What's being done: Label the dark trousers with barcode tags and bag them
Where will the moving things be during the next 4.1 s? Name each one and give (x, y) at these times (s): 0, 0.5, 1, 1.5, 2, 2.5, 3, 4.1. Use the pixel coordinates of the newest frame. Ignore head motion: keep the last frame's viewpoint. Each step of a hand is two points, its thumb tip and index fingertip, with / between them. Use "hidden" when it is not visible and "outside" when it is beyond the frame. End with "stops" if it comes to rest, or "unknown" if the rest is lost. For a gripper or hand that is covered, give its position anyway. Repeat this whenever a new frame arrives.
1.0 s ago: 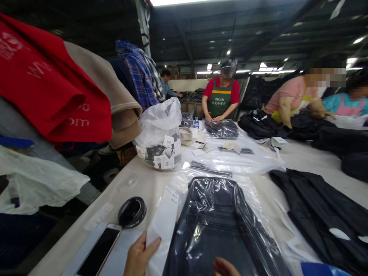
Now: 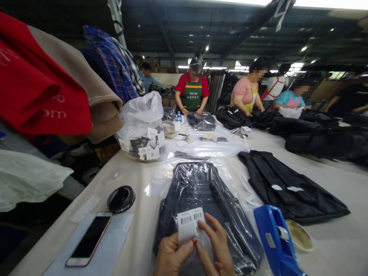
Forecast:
white barcode label backing strip: (191, 239) (191, 241) (159, 231) (151, 218) (145, 208) stops
small barcode sticker: (196, 234) (197, 226) (198, 218) (205, 214) (202, 213) (198, 212) (196, 179) (199, 182)
left hand: (196, 243)/(198, 230) (195, 244)/(198, 232) (156, 209)/(158, 207) unknown
right hand: (203, 242)/(201, 224) (201, 237)/(197, 231) (204, 219)/(200, 216) (212, 224)/(205, 220) (208, 225)/(202, 221) (208, 226)/(200, 221) (197, 203)/(191, 193) (197, 204)/(192, 196)

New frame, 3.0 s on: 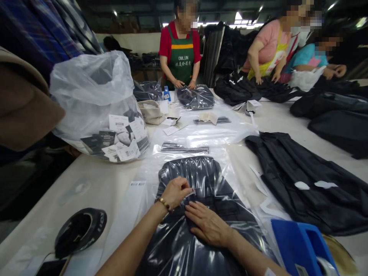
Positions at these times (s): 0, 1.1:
left hand: (191, 189)/(187, 193) (195, 187)/(192, 187)

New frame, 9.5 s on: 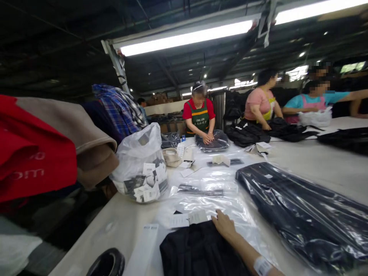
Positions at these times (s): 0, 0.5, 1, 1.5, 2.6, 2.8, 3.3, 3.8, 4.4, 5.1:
bunch of black and white hang tags: (190, 219) (185, 211) (195, 228) (205, 264) outside outside outside outside outside outside
right hand: (213, 218)/(213, 213) (195, 201)/(197, 203) (215, 222)/(216, 223) (211, 262)/(216, 268) outside outside (216, 268)/(195, 235) (218, 271)/(202, 246) outside/(207, 254) outside/(209, 261)

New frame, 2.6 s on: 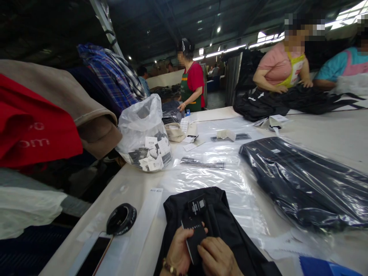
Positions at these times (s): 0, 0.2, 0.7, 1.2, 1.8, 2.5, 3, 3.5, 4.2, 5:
bunch of black and white hang tags: (194, 234) (193, 238) (191, 242) (183, 233) (178, 236) (182, 235) (184, 256) (178, 258) (181, 238) (192, 257)
left hand: (193, 230)/(195, 223) (194, 237)/(196, 228) (193, 241)/(195, 228) (181, 238)/(189, 239) (180, 243)/(186, 228) (179, 244)/(186, 244) (182, 250)/(186, 243) (183, 247)/(194, 252) (173, 243)/(181, 247) (191, 249)/(183, 233)
right hand: (206, 252)/(196, 249) (204, 252)/(200, 241) (210, 222)/(193, 198) (212, 224)/(199, 206) (211, 232)/(203, 212) (212, 239)/(204, 217) (210, 242)/(204, 219) (208, 242)/(202, 221) (209, 242)/(203, 220) (203, 254)/(202, 243)

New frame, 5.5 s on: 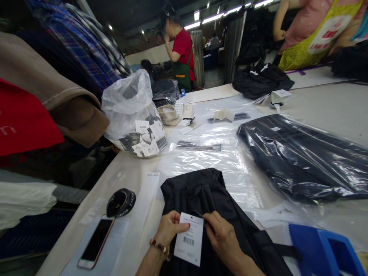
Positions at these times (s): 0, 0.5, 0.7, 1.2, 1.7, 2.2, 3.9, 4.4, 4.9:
black trousers: (204, 224) (204, 224) (204, 224) (204, 224) (200, 203) (213, 198) hidden hidden (190, 181)
bunch of black and white hang tags: (189, 238) (193, 236) (194, 236) (196, 207) (195, 187) hidden hidden hidden hidden
clear plastic bag: (208, 163) (208, 163) (208, 163) (208, 163) (208, 163) (208, 163) (195, 175) (196, 176) (195, 167)
left hand: (190, 225)/(181, 223) (195, 232)/(188, 230) (192, 237)/(191, 227) (187, 207)/(189, 201) (191, 174)/(187, 168) (198, 174)/(191, 175) unknown
right hand: (211, 222)/(202, 219) (204, 247)/(193, 231) (198, 255)/(194, 232) (202, 215)/(198, 206) (193, 194)/(192, 186) (235, 220)/(228, 204) (198, 179)/(197, 180) (199, 189)/(197, 186) (198, 155)/(200, 160)

